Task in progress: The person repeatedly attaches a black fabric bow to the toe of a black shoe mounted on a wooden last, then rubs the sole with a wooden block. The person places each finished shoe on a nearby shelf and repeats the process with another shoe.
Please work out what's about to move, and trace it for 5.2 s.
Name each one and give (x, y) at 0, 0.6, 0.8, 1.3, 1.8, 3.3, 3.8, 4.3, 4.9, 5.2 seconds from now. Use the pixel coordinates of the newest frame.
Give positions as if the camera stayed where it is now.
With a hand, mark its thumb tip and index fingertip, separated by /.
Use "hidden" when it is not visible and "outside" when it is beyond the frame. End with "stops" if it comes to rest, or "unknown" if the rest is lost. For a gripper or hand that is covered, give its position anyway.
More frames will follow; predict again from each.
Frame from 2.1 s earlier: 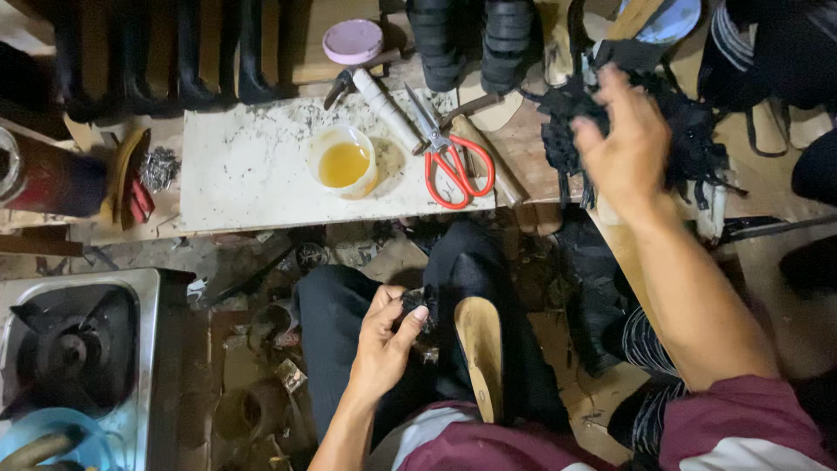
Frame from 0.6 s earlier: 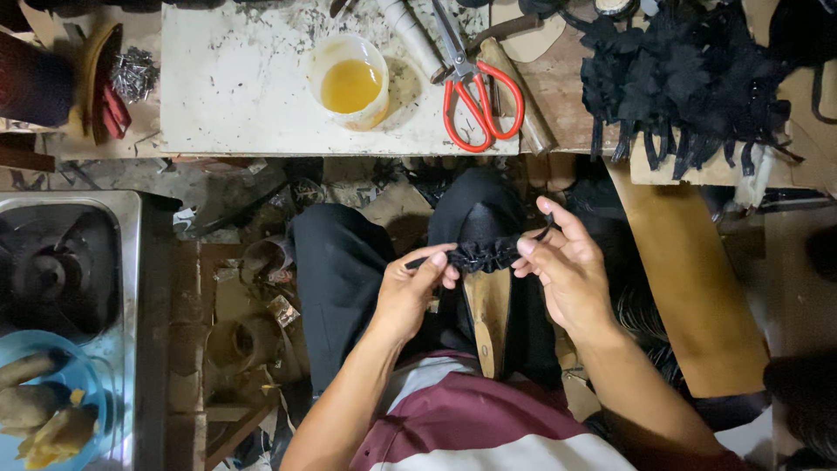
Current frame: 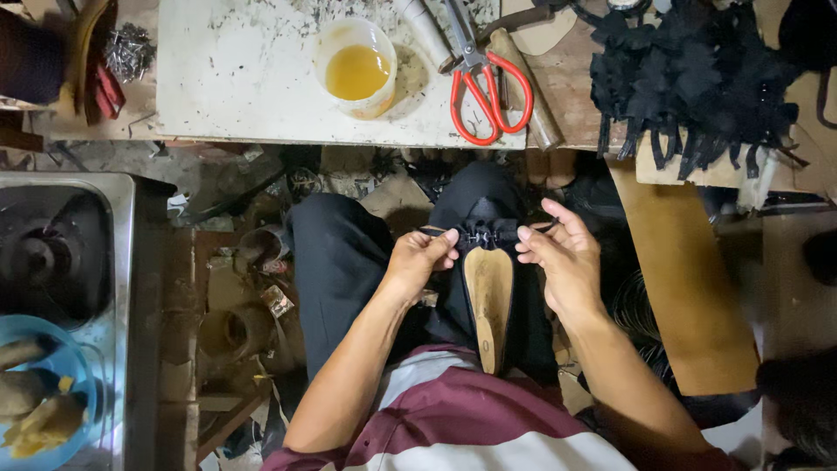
black shoe on wooden last: (488, 285) (488, 285) (488, 285) (488, 285) (485, 286) (524, 311) (528, 325) (539, 355) (516, 309) (398, 239)
black fabric bow: (487, 235) (488, 238) (488, 238) (489, 239) (485, 243) (525, 289) (545, 300) hidden hidden hidden
left hand: (453, 234)/(454, 247) (454, 238)/(454, 250) (454, 237)/(454, 247) (453, 237)/(452, 248) (448, 240)/(447, 248) (495, 280)/(489, 280) (509, 288)/(511, 286) (519, 366)/(540, 317) (479, 369)/(496, 282) (389, 275)/(383, 219)
right hand: (526, 233)/(542, 203) (530, 233)/(540, 212) (531, 235)/(542, 213) (529, 235)/(539, 218) (527, 240)/(533, 225) (568, 272)/(561, 226) (560, 253)/(555, 232) (581, 348)/(552, 284) (595, 267)/(568, 214) (493, 193)/(493, 155)

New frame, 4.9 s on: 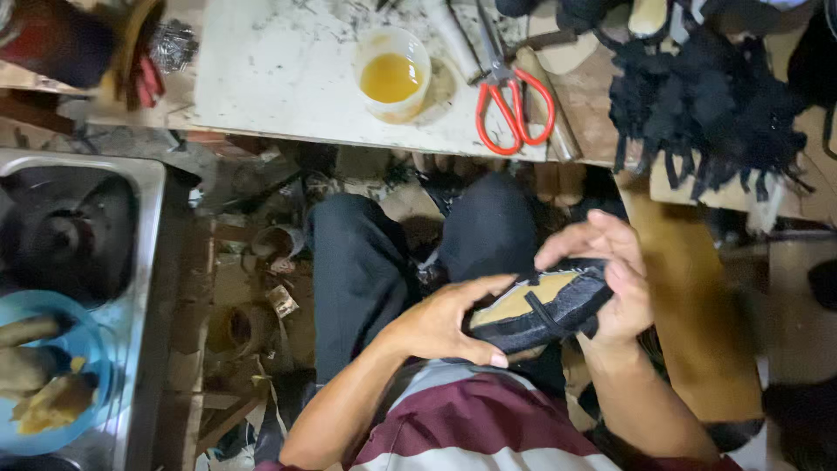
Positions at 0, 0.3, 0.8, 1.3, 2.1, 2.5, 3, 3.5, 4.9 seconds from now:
black shoe on wooden last: (536, 309) (420, 238) (374, 258) (387, 252) (387, 252) (387, 252) (387, 252) (381, 248) (405, 234)
tan sole strip: hidden hidden hidden hidden (100, 35) (102, 22) (381, 225) (471, 218) (409, 239)
left hand: (497, 366)/(514, 284) (410, 272)/(409, 217) (315, 217)/(302, 196) (94, 78)/(88, 74) (104, 78)/(94, 68) (103, 79)/(87, 67) (310, 242)/(323, 245) (361, 280)/(351, 247) (369, 244)/(364, 224)
right hand: (619, 269)/(593, 218) (521, 195)/(522, 160) (420, 207)/(414, 174) (493, 272)/(489, 248) (473, 279)/(472, 252) (471, 281)/(470, 255) (458, 251)/(474, 189) (531, 206)/(545, 173) (458, 225)/(464, 199)

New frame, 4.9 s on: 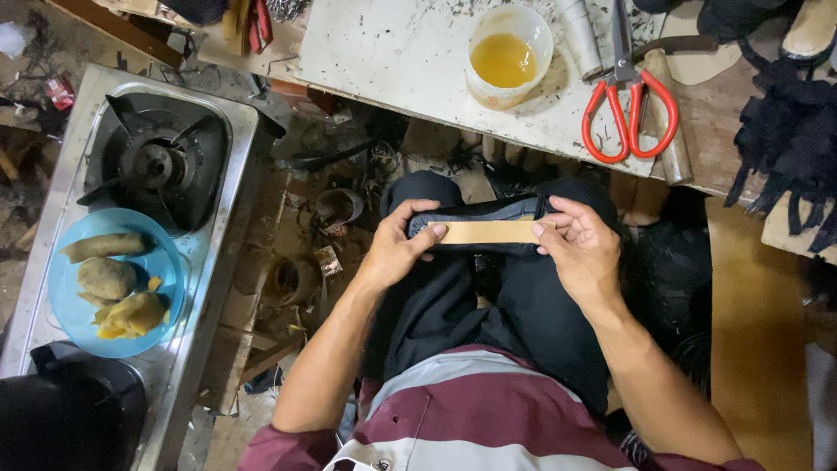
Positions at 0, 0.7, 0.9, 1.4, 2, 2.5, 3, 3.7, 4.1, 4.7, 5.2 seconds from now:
black shoe on wooden last: (481, 225) (502, 238) (519, 262) (512, 291) (429, 297) (434, 277) (466, 257) (473, 275) (486, 290) (484, 298) (443, 237)
tan sole strip: (484, 232) (501, 249) (514, 283) (510, 306) (433, 302) (437, 283) (471, 271) (480, 288) (496, 312) (488, 312) (464, 247)
left hand: (445, 229)/(440, 207) (510, 264)/(514, 205) (522, 293)/(513, 228) (499, 341)/(497, 254) (402, 285)/(426, 255) (401, 265)/(422, 229) (435, 244)/(456, 204) (447, 263)/(463, 218) (474, 288)/(481, 237) (463, 278)/(485, 239) (392, 249)/(422, 202)
right hand: (538, 228)/(550, 201) (565, 237)/(610, 197) (527, 266)/(634, 191) (541, 246)/(568, 200) (467, 117)/(495, 54) (507, 159)/(508, 163) (469, 376)/(452, 355) (511, 297)/(496, 260) (509, 261)/(510, 228) (508, 270)/(507, 237) (486, 351)/(510, 234)

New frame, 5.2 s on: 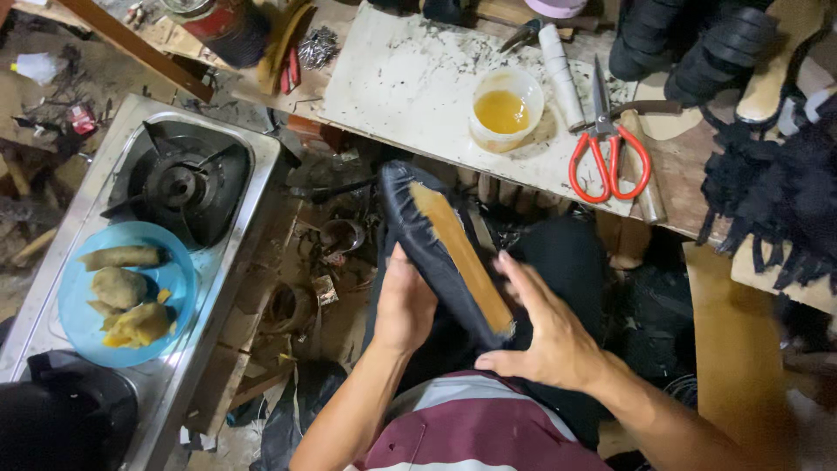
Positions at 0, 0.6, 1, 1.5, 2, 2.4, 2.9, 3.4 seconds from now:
black shoe on wooden last: (447, 255) (438, 303) (436, 294) (457, 265) (463, 267) (466, 272) (466, 282) (456, 292)
tan sole strip: (466, 266) (447, 293) (450, 285) (473, 249) (480, 250) (479, 263) (479, 282) (470, 280)
left hand: (402, 263)/(429, 225) (374, 283)/(429, 260) (390, 290)/(424, 257) (420, 263)/(445, 228) (433, 265)/(451, 231) (421, 270)/(450, 236) (416, 290)/(450, 252) (386, 272)/(446, 248)
right hand: (484, 362)/(507, 254) (510, 241)/(505, 185) (479, 145)/(507, 120) (456, 324)/(444, 289) (463, 317)/(453, 291) (522, 246)/(502, 224) (501, 268)/(499, 233) (526, 292)/(526, 244)

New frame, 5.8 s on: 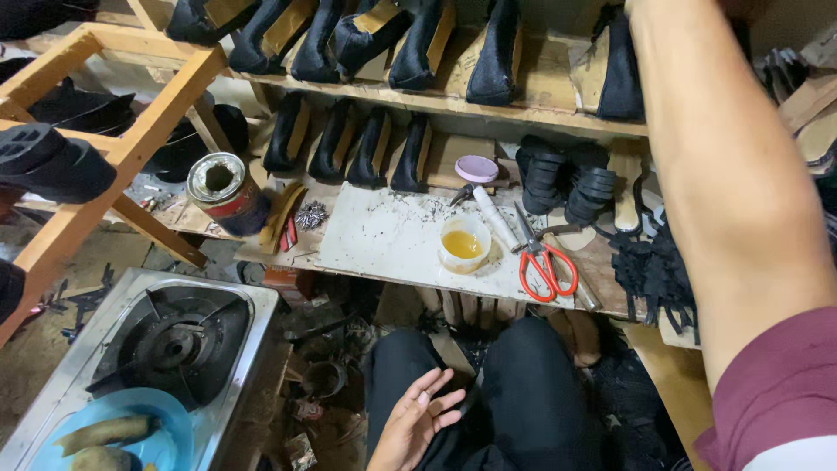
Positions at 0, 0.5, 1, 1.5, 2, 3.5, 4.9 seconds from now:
black shoe on wooden last: hidden hidden outside (482, 373) (549, 426) (561, 427) (561, 427)
black fabric bow: hidden hidden hidden hidden hidden (601, 330) (549, 379)

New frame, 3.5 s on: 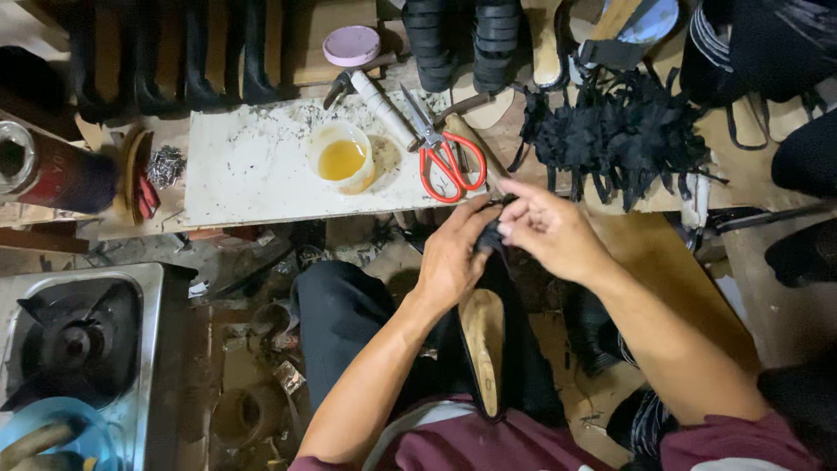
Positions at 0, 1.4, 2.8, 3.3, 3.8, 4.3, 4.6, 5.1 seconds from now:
black fabric bow: (493, 233) (434, 305) (444, 284) (452, 289) (465, 283) (476, 287) (478, 293) (472, 284)
left hand: (485, 251)/(496, 205) (445, 314)/(453, 308) (412, 277)/(414, 281) (419, 287)/(421, 285) (428, 284)/(431, 285) (441, 288)/(447, 293) (444, 290)/(448, 294) (434, 282)/(438, 286)
right hand: (512, 223)/(508, 177) (482, 245)/(473, 190) (479, 300)/(475, 249) (493, 284)/(485, 256) (508, 267)/(508, 244) (514, 272)/(515, 255) (512, 273)/(518, 247) (519, 278)/(527, 243)

